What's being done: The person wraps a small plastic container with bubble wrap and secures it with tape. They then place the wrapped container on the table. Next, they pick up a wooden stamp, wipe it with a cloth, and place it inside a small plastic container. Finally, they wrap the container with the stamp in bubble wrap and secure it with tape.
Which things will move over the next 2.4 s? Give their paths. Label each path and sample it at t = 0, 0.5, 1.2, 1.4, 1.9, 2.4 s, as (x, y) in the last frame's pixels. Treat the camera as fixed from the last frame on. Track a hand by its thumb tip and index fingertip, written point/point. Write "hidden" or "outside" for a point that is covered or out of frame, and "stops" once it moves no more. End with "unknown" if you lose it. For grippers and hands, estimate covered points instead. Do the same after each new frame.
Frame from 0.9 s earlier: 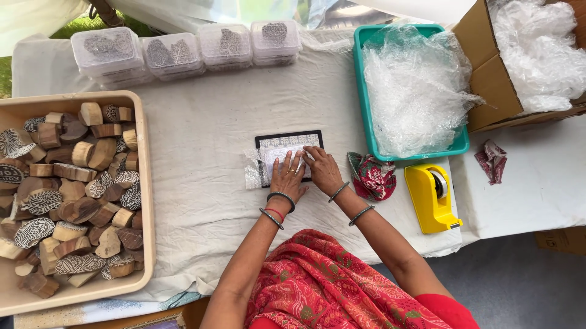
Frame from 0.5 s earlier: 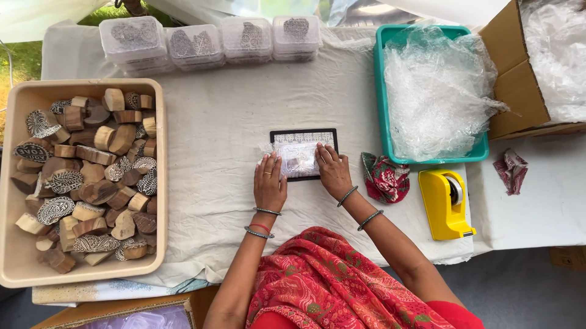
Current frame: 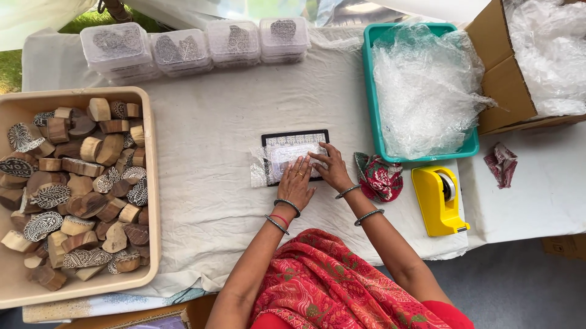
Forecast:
piece of clear tape: hidden hidden hidden hidden (457, 214) (462, 229)
left hand: (315, 188)/(311, 163) (300, 165)/(309, 144) (309, 173)/(310, 157) (313, 167)/(310, 158) (309, 164)/(308, 158) (308, 163)/(307, 157)
right hand: (314, 166)/(310, 154) (312, 170)/(307, 159) (370, 204)/(372, 194) (457, 209)/(460, 207) (454, 213)/(453, 213) (462, 229)/(460, 232)

